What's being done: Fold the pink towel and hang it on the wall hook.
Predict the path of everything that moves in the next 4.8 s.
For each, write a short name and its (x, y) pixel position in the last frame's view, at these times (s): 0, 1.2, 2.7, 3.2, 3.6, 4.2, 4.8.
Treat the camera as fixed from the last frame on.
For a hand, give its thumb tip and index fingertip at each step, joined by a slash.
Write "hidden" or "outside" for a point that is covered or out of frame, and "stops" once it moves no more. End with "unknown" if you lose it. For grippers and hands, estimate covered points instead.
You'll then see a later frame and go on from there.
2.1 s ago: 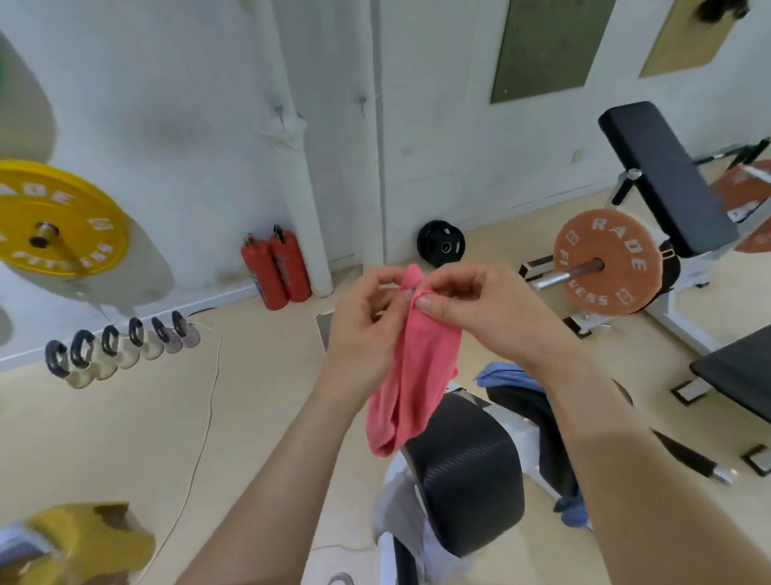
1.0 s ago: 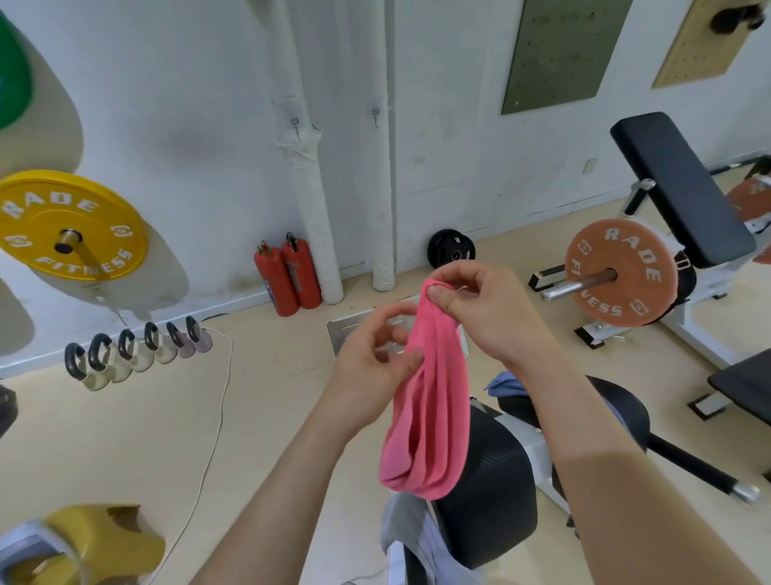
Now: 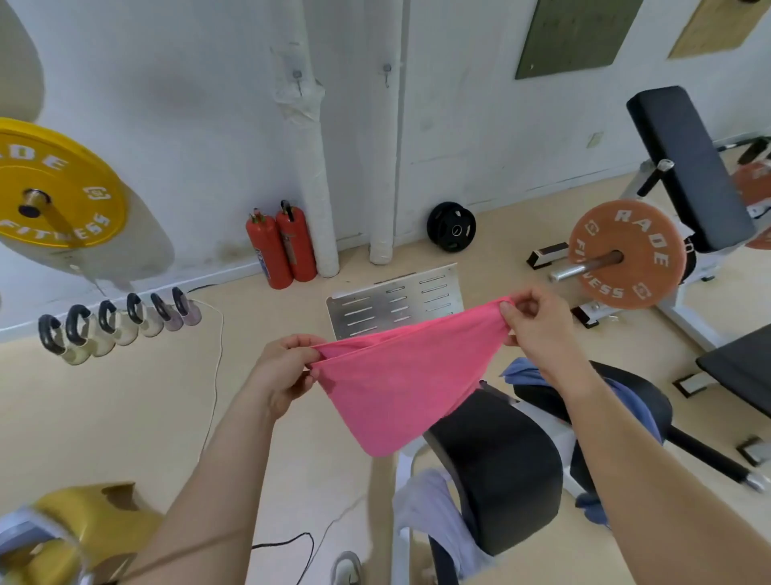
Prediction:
pink towel: (400, 374) (482, 436) (461, 416) (491, 438) (452, 423) (460, 430) (406, 371)
left hand: (316, 363)/(325, 347) (411, 489)/(412, 480) (455, 316)/(470, 296) (440, 310)/(447, 299) (418, 281)/(417, 274) (415, 273)/(408, 260) (294, 172)/(290, 155)
right hand: (503, 304)/(503, 304) (561, 466)/(556, 466) (460, 310)/(464, 273) (436, 299)/(477, 256) (431, 321)/(423, 302) (412, 285)/(408, 279) (459, 341)/(510, 324)

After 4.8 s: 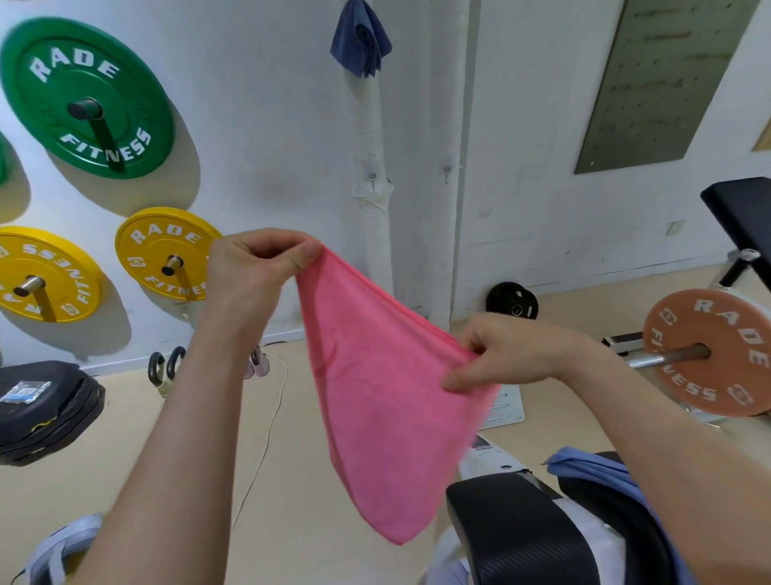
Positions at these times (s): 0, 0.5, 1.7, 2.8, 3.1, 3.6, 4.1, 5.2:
pink towel: (385, 398) (381, 349) (392, 401) (353, 425) (353, 401) (396, 422) (413, 401) (406, 431)
left hand: (321, 248)/(317, 238) (274, 306)/(274, 283) (299, 377)/(329, 367) (312, 338)/(329, 332) (262, 335)/(285, 335) (285, 408)/(333, 411) (379, 402)/(377, 400) (416, 351)/(412, 353)
right hand: (439, 384)/(484, 375) (469, 319)/(477, 323) (475, 323)/(492, 333) (396, 402)/(398, 401) (427, 385)/(424, 386) (456, 351)/(464, 348) (439, 359)/(427, 348) (408, 375)/(389, 360)

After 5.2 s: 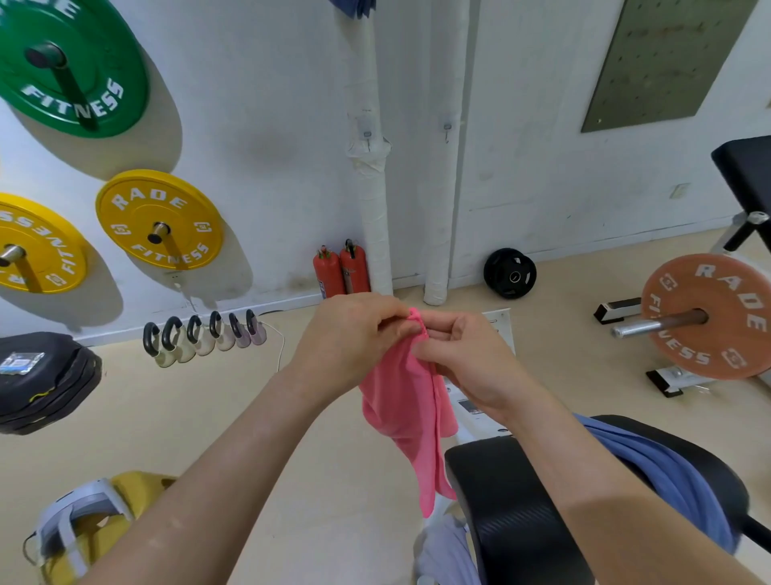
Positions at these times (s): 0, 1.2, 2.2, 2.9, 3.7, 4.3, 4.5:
pink towel: (410, 404) (477, 377) (516, 481) (537, 516) (517, 507) stops
left hand: (419, 320)/(415, 322) (433, 353)/(422, 357) (492, 540)/(493, 531) (525, 493)/(549, 503) (517, 450)/(523, 451) (524, 448)/(515, 447) (518, 448)/(498, 425)
right hand: (411, 346)/(390, 330) (501, 338)/(495, 330) (598, 541)/(588, 534) (614, 565)/(592, 541) (575, 538)/(587, 549) (580, 552)/(585, 551) (578, 561)/(587, 554)

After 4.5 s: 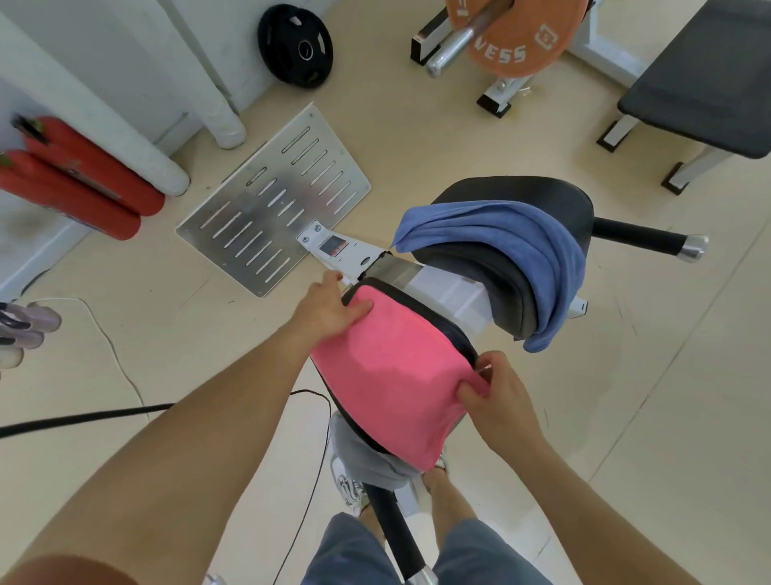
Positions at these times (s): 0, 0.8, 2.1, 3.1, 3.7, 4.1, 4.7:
pink towel: (394, 374) (418, 362) (287, 377) hidden hidden hidden hidden
left hand: (372, 300)/(343, 283) (319, 303)/(323, 324) (217, 288)/(236, 325) unknown
right hand: (467, 384)/(473, 370) (513, 359)/(511, 350) (248, 274)/(263, 322) unknown

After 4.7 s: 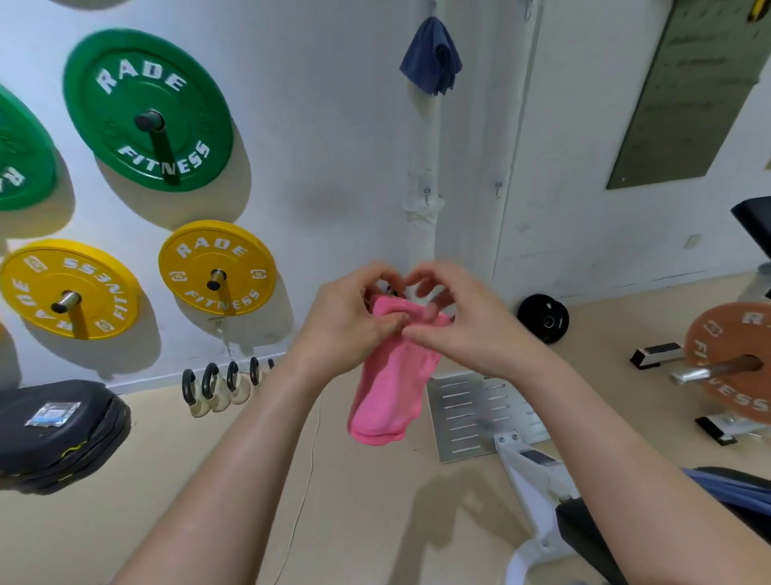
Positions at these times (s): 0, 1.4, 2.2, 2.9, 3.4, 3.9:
pink towel: (393, 374) (451, 139) outside outside outside outside
left hand: (406, 318)/(406, 293) (455, 97)/(456, 102) outside outside outside outside
right hand: (404, 330)/(403, 281) (452, 100)/(442, 109) outside outside outside outside

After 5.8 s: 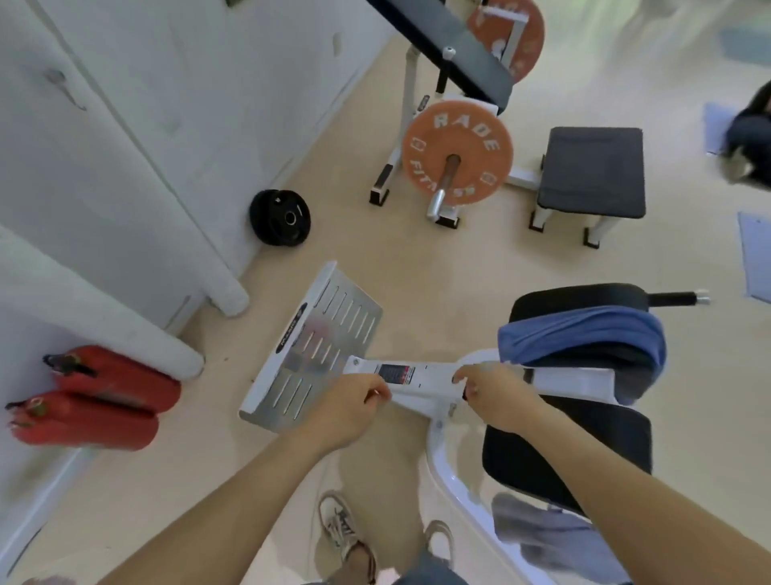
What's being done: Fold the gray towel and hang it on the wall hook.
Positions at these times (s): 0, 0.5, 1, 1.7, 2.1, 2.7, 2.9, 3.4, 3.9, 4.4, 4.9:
gray towel: (560, 539) (560, 539) (585, 543) outside outside (658, 578) (621, 498) (626, 375) (630, 519) (605, 488) (568, 449)
left hand: (372, 393)/(389, 399) (539, 522)/(556, 536) outside/(586, 554) (659, 559)/(674, 557) outside outside (696, 582)/outside (682, 584)/(678, 537) outside outside (582, 576)/outside
right hand: (470, 391)/(455, 378) (614, 521)/(597, 530) (630, 580)/(616, 558) (684, 569)/(683, 572) outside (764, 453)/(753, 459) outside/(742, 385) outside (762, 486)/(755, 467) (731, 419)/(754, 405) (655, 398)/(691, 387)

